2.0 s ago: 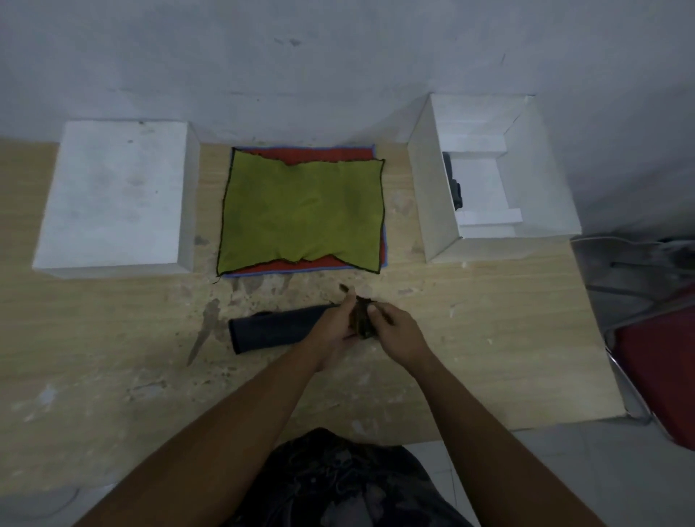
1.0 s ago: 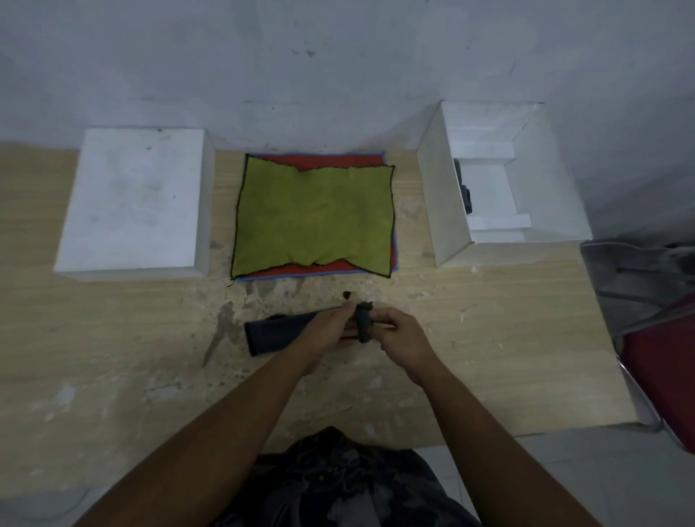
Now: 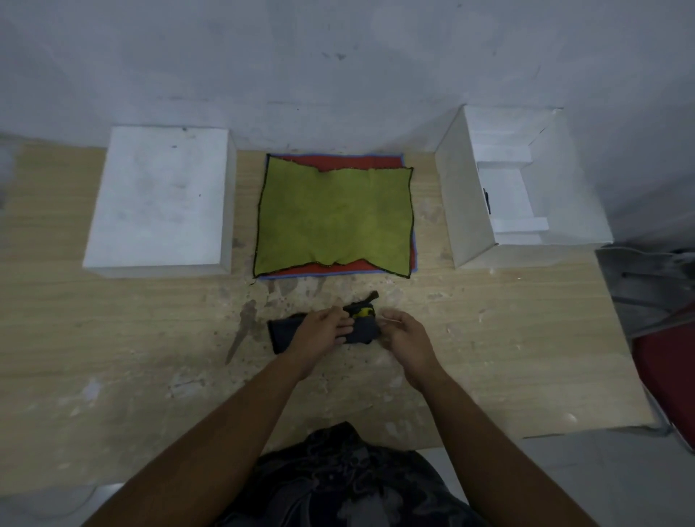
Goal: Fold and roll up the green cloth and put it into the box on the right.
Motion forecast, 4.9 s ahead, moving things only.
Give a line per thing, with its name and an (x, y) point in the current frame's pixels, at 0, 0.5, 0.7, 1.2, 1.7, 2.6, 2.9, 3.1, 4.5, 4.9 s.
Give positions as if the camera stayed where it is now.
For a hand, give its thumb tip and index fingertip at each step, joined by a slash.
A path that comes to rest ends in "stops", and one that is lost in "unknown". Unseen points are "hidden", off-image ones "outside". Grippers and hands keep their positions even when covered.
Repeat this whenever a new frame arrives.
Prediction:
dark grey cloth with hanging loop: (354, 328) (332, 330) (326, 330) (316, 327) (288, 332) (353, 305) (430, 244) (490, 207) (484, 176) (494, 175)
left hand: (340, 305)/(349, 316) (335, 312)/(331, 319) (322, 324)/(310, 316) (297, 331)/(287, 330) (276, 315)/(258, 320) (354, 294)/(347, 279) (431, 235)/(427, 233) (495, 199)/(485, 198) (479, 172)/(463, 168) (424, 189)/(420, 189)
right hand: (379, 322)/(379, 315) (356, 322)/(360, 305) (349, 322)/(347, 312) (339, 327)/(339, 313) (302, 324)/(307, 310) (351, 309)/(364, 290) (461, 253)/(455, 235) (529, 211)/(511, 200) (518, 152)/(512, 164) (509, 115)/(500, 127)

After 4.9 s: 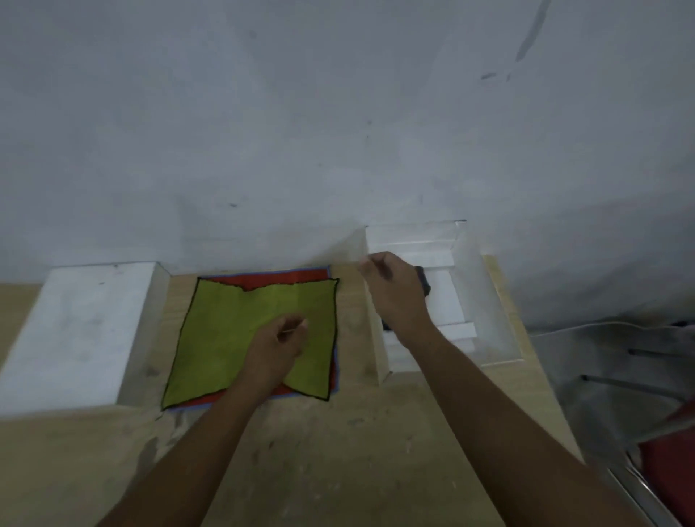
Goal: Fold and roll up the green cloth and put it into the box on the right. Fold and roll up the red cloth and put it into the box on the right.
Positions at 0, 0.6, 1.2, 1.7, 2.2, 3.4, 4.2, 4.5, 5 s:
green cloth with dark grey back: (248, 332) (248, 332) (251, 337) (242, 364) (244, 467) (260, 459) (269, 450) (266, 450) (260, 475)
left hand: (305, 324)/(306, 322) (173, 399)/(173, 409) (171, 377)/(169, 385) (129, 399)/(134, 389) outside (137, 474)/(146, 456) (174, 472)/(162, 473) (178, 478)/(158, 513) outside
right hand: (362, 258)/(359, 268) (317, 384)/(331, 383) (305, 373)/(304, 379) (325, 391)/(319, 383) (343, 526)/(337, 510) (343, 429)/(339, 444) (346, 433)/(367, 435) (339, 469)/(347, 488) (359, 485)/(362, 491)

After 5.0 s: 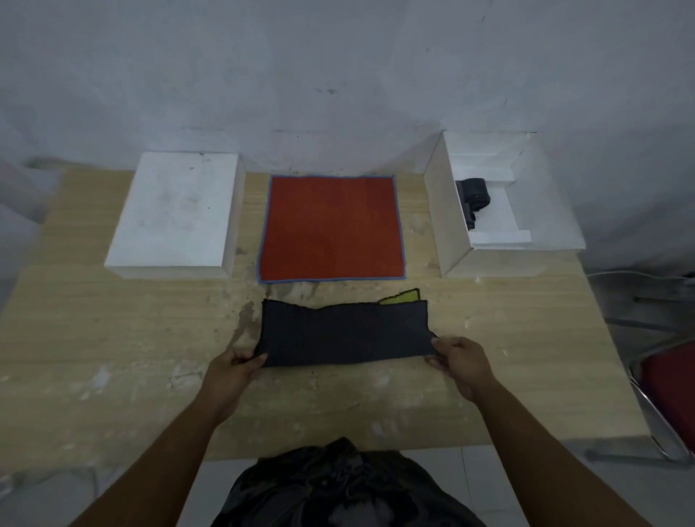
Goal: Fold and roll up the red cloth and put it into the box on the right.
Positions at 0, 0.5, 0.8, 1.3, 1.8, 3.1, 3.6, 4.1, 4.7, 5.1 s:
green cloth with dark grey back: (345, 334) (348, 351) (345, 342) (345, 332) (352, 331) (319, 336) (352, 328) (335, 331) (308, 326) (291, 334)
left hand: (264, 359)/(254, 362) (264, 393)/(269, 371) (261, 366)/(268, 349) (263, 329)/(260, 331) (349, 313)/(352, 314) (363, 296)/(371, 316) (356, 319)/(350, 315) (326, 326)/(319, 316) (310, 315)/(297, 312) (282, 331)/(261, 315)
right hand: (434, 341)/(436, 346) (436, 383)/(430, 368) (433, 346)/(427, 338) (423, 312)/(426, 319) (412, 322)/(424, 331) (390, 329)/(396, 324) (371, 330)/(361, 323) (352, 333)/(351, 328) (327, 327)/(318, 320) (312, 326)/(312, 322)

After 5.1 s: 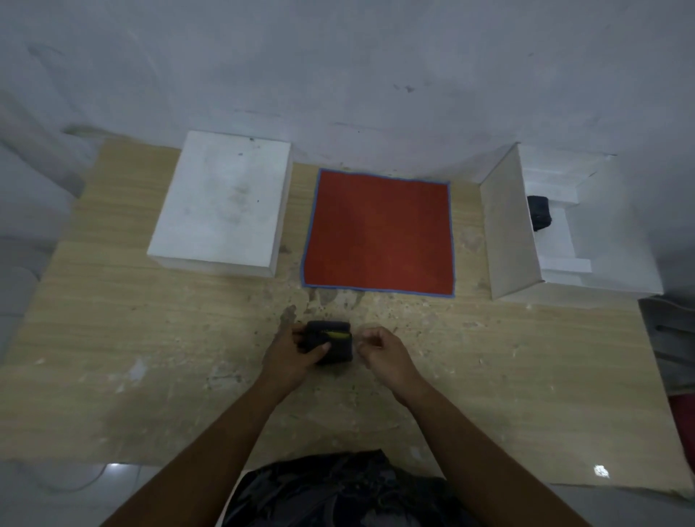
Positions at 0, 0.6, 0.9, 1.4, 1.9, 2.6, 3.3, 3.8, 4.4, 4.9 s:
green cloth with dark grey back: (328, 341) (332, 333) (391, 321) (560, 255) (560, 234) (526, 241) (543, 239) stops
red cloth with blue trim: (380, 231) (380, 231) (380, 231) (380, 231) (380, 231) (380, 231) (380, 231) (380, 231) (382, 232) (388, 274)
left hand: (327, 344)/(303, 321) (323, 348)/(299, 320) (395, 331)/(385, 299) (583, 263)/(570, 250) (543, 223)/(528, 216) (539, 226)/(518, 219) (514, 233)/(507, 230) (366, 274)/(349, 278) (326, 270)/(319, 275) (318, 321)/(316, 316)
right hand: (358, 341)/(357, 336) (330, 342)/(336, 327) (397, 321)/(401, 297) (597, 270)/(580, 246) (597, 232)/(590, 233) (549, 239)/(563, 245) (574, 198)/(564, 203) (447, 285)/(449, 281) (438, 285)/(437, 297) (460, 327)/(459, 327)

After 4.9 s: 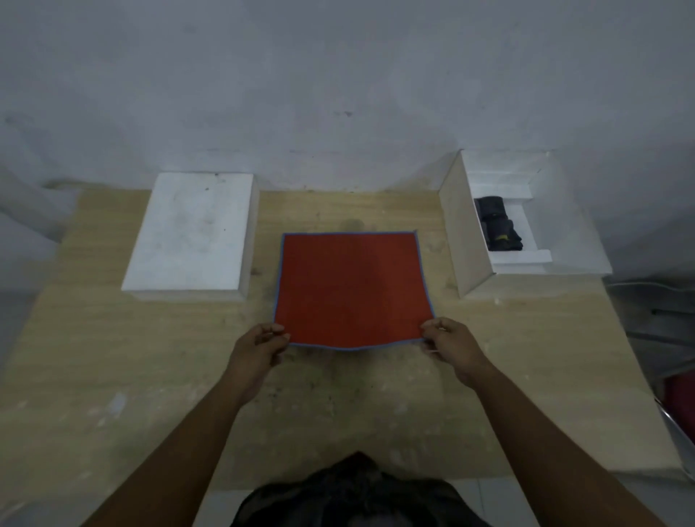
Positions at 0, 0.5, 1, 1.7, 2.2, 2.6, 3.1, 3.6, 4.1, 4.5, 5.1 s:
red cloth with blue trim: (352, 289) (356, 335) (355, 316) (350, 310) (352, 309) (356, 350) (355, 337) (353, 334) (349, 334) (335, 340) (345, 336)
left hand: (285, 341)/(282, 336) (278, 400)/(279, 385) (281, 308)/(285, 306) (286, 321)/(274, 321) (287, 331)/(282, 337) (288, 377)/(286, 371) (286, 337)/(286, 334) (287, 339)/(268, 336) (291, 332)/(287, 335) stops
right hand: (424, 332)/(422, 332) (440, 388)/(435, 382) (430, 297)/(426, 296) (425, 302)/(430, 301) (421, 324)/(430, 330) (438, 364)/(441, 363) (431, 321)/(432, 320) (412, 321)/(435, 317) (403, 304)/(407, 309) (361, 335)/(376, 321) (412, 304)/(411, 315)

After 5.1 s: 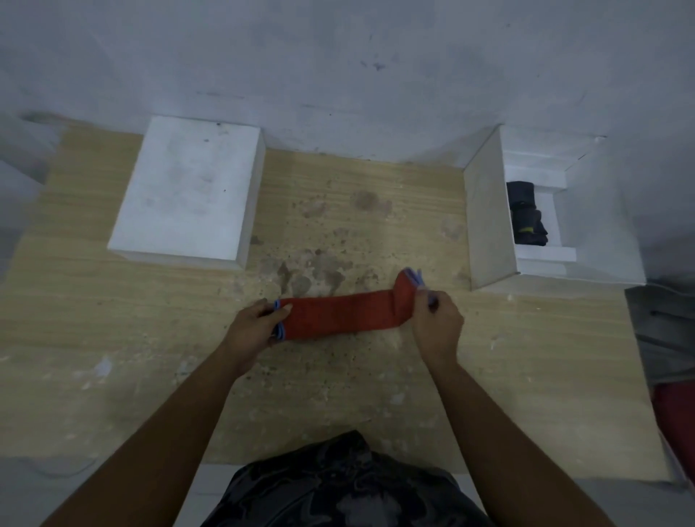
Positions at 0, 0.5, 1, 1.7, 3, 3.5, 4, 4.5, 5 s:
red cloth with blue trim: (347, 314) (347, 314) (338, 317) (339, 317) (325, 328) (325, 328) (331, 323) (407, 294) (601, 248)
left hand: (289, 305)/(291, 307) (291, 308)/(293, 310) (289, 308)/(291, 307) (290, 311)/(291, 309) (304, 334)/(307, 331) (300, 333)/(302, 328) (324, 331)/(331, 334) (400, 296)/(388, 278) (608, 249)/(580, 236)
right hand: (424, 289)/(420, 300) (402, 311)/(414, 311) (383, 324)/(393, 319) (378, 319)/(399, 308) (354, 325)/(360, 298) (331, 325)/(355, 304) (330, 325)/(345, 317) (425, 316)/(431, 292) (620, 260)/(643, 231)

